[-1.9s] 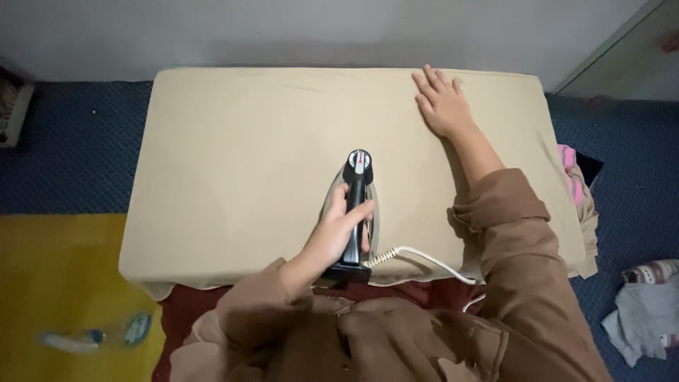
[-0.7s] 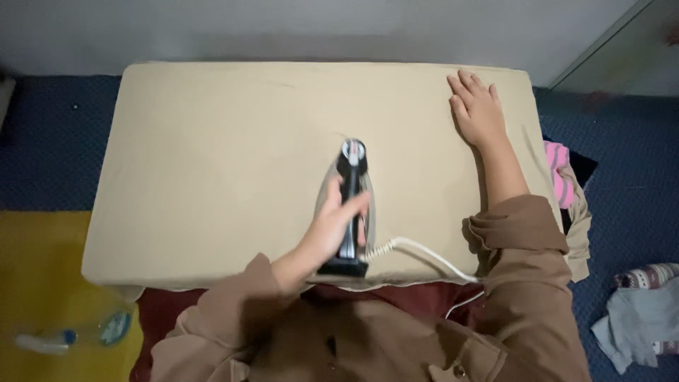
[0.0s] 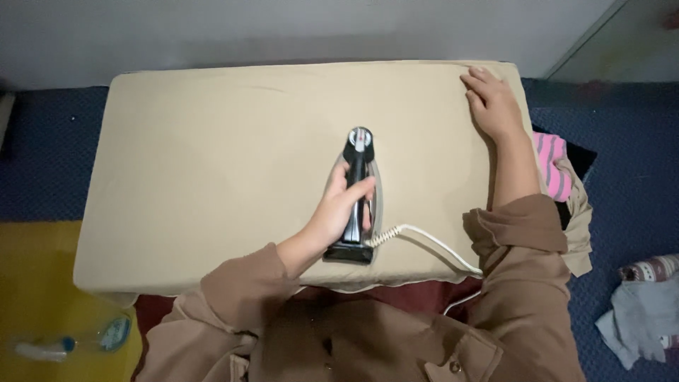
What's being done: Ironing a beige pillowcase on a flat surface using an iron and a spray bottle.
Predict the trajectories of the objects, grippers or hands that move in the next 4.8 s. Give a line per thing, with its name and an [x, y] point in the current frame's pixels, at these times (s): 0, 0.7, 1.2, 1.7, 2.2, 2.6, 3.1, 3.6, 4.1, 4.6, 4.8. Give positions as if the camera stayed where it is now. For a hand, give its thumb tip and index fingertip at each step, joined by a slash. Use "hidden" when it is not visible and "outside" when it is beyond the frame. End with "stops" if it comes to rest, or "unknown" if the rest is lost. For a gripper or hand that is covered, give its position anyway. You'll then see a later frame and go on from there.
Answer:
black corded iron: [355, 196] [381, 207] [400, 192] [393, 196] [175, 218] [142, 237] [146, 224] [167, 210] [168, 195] [190, 188] [186, 166]
left hand: [373, 186]/[367, 173] [398, 185]/[387, 173] [423, 176]/[411, 167] [409, 178]/[402, 164] [184, 204]/[181, 190] [130, 227]/[132, 218] [136, 210]/[140, 201] [161, 191]/[164, 181] [165, 175]/[168, 168] [187, 168]/[190, 163] [186, 150]/[187, 146]
right hand: [468, 93]/[460, 76] [486, 93]/[481, 73] [497, 90]/[485, 72] [498, 92]/[483, 71] [483, 96]/[485, 76] [491, 101]/[489, 84] [493, 103]/[493, 85] [494, 103]/[493, 86] [489, 101]/[490, 85] stops

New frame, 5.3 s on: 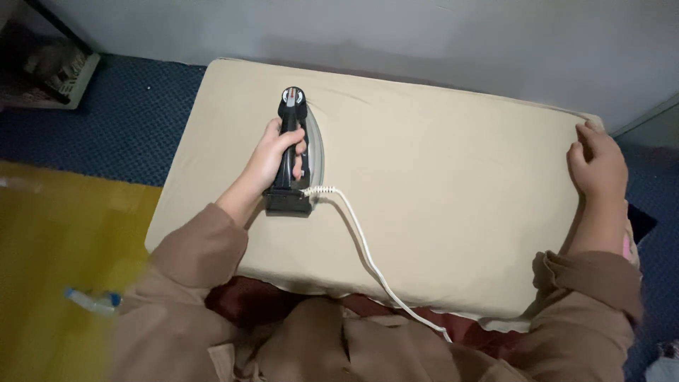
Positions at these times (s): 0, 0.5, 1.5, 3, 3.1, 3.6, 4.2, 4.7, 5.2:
black corded iron: [294, 152] [310, 155] [358, 170] [433, 185] [441, 171] [463, 159] [491, 176] [497, 188] [492, 193]
left hand: [300, 136]/[296, 134] [317, 138]/[312, 138] [366, 146]/[359, 144] [455, 160]/[445, 156] [461, 156]/[449, 152] [487, 146]/[475, 142] [520, 157]/[507, 151] [530, 166]/[516, 159] [458, 169]/[465, 160]
right hand: [575, 144]/[578, 127] [571, 145]/[577, 126] [569, 144]/[574, 125] [581, 147]/[570, 123] [583, 147]/[572, 123] [586, 146]/[583, 126] [605, 139]/[586, 126] [621, 139]/[579, 137] [503, 186]/[538, 154]

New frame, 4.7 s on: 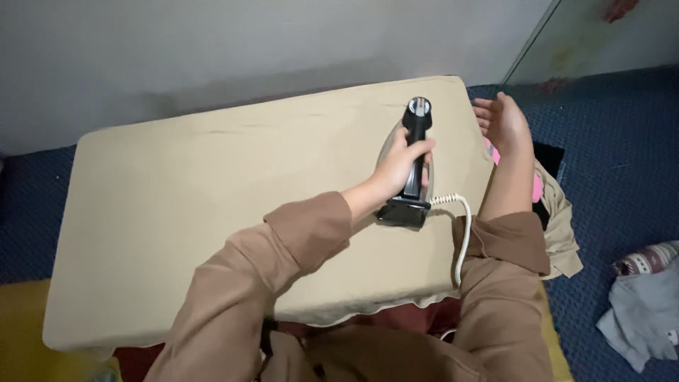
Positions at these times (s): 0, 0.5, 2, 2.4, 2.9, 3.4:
black corded iron: [410, 163] [408, 169] [575, 273] [579, 271] [553, 263] [538, 313]
beige pillowcase: [284, 212] [284, 212] [284, 212] [284, 212] [309, 204] [291, 211]
left hand: [429, 136]/[418, 133] [371, 156]/[376, 145] [178, 127]/[171, 114] [201, 116]/[203, 108] [254, 105]/[251, 103] [234, 130]/[223, 118]
right hand: [507, 91]/[476, 98] [412, 161]/[435, 123] [592, 267]/[606, 268] [582, 270]/[590, 276] [537, 280]/[545, 277] [525, 312]/[532, 314]

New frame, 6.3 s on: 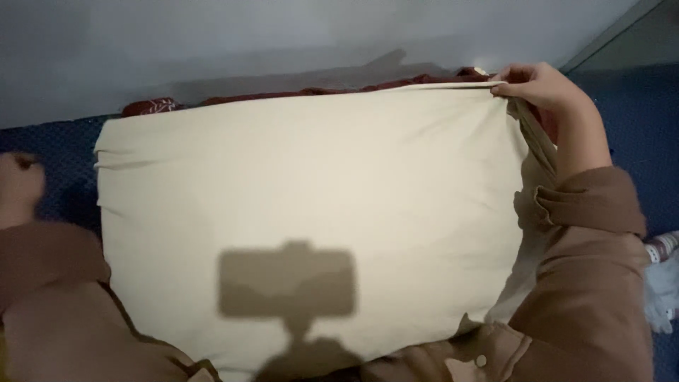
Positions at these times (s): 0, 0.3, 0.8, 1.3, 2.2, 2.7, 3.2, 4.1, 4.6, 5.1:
beige pillowcase: [318, 228] [334, 210] [346, 184] [345, 189] [352, 188] [353, 191] [355, 183] [349, 183] [328, 221] [325, 211]
left hand: [35, 154]/[34, 150] [161, 203]/[151, 182] [209, 307]/[191, 280] [112, 354]/[130, 326] [109, 370]/[113, 354] [114, 358]/[119, 350] [109, 365]/[103, 366] [109, 359]/[107, 351] [156, 356]/[134, 338] outside
right hand: [497, 95]/[497, 91] [525, 102]/[524, 102] [550, 42]/[552, 40] [551, 75]/[559, 66] [503, 287]/[503, 280] [347, 336]/[326, 300] [408, 323]/[400, 292] [490, 278]/[483, 267] [524, 78]/[523, 67] [512, 89]/[513, 77]

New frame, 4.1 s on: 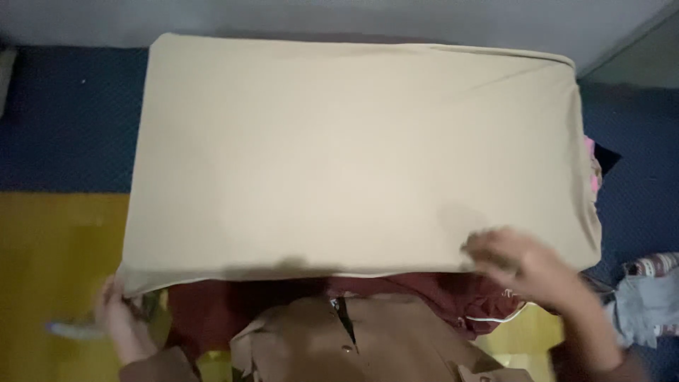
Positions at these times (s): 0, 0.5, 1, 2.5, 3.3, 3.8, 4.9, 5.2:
beige pillowcase: [361, 159] [334, 183] [333, 177] [379, 175] stops
clear spray bottle with blue nozzle: [91, 330] [91, 330] [91, 330] [34, 270] [326, 184] [425, 107] [307, 197] [189, 116]
left hand: [109, 285]/[108, 278] [153, 280]/[134, 261] [153, 317]/[123, 318] [37, 234]/[15, 224] [364, 161]/[350, 148] [468, 98]/[458, 82] [359, 190]/[347, 173] [228, 93]/[200, 79]
right hand: [488, 253]/[482, 242] [555, 63]/[557, 53] [540, 72]/[544, 59] [464, 263]/[467, 238] [471, 269]/[471, 244] [472, 272]/[472, 247] stops

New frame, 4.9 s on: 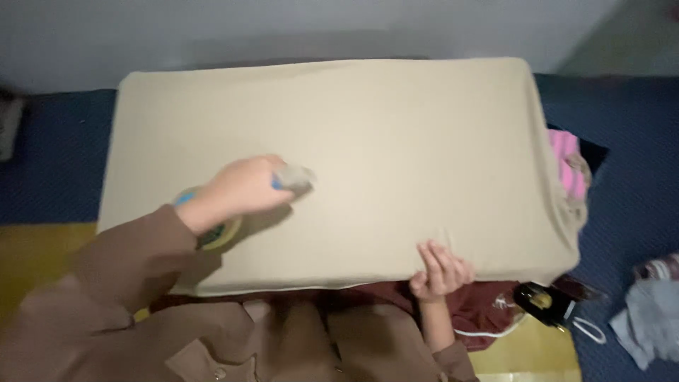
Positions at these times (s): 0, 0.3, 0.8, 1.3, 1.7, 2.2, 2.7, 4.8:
black corded iron: [553, 303] [553, 303] [553, 303] [553, 303] [553, 303] [553, 303] [553, 303] [576, 317]
clear spray bottle with blue nozzle: [242, 204] [139, 137] [190, 163] [268, 106] [368, 99] [405, 175] [205, 251] [76, 341]
left hand: [291, 193]/[285, 178] [173, 113]/[149, 103] [223, 136]/[204, 120] [302, 88]/[289, 68] [407, 81]/[392, 70] [458, 180]/[441, 166] [259, 236]/[252, 215] [66, 367]/[47, 360]
right hand: [420, 273]/[420, 247] [419, 270]/[421, 243] [421, 272]/[423, 245] [420, 274]/[422, 247] [431, 278]/[431, 251] [430, 278]/[429, 252] [418, 278]/[420, 252] [579, 318]/[602, 323]

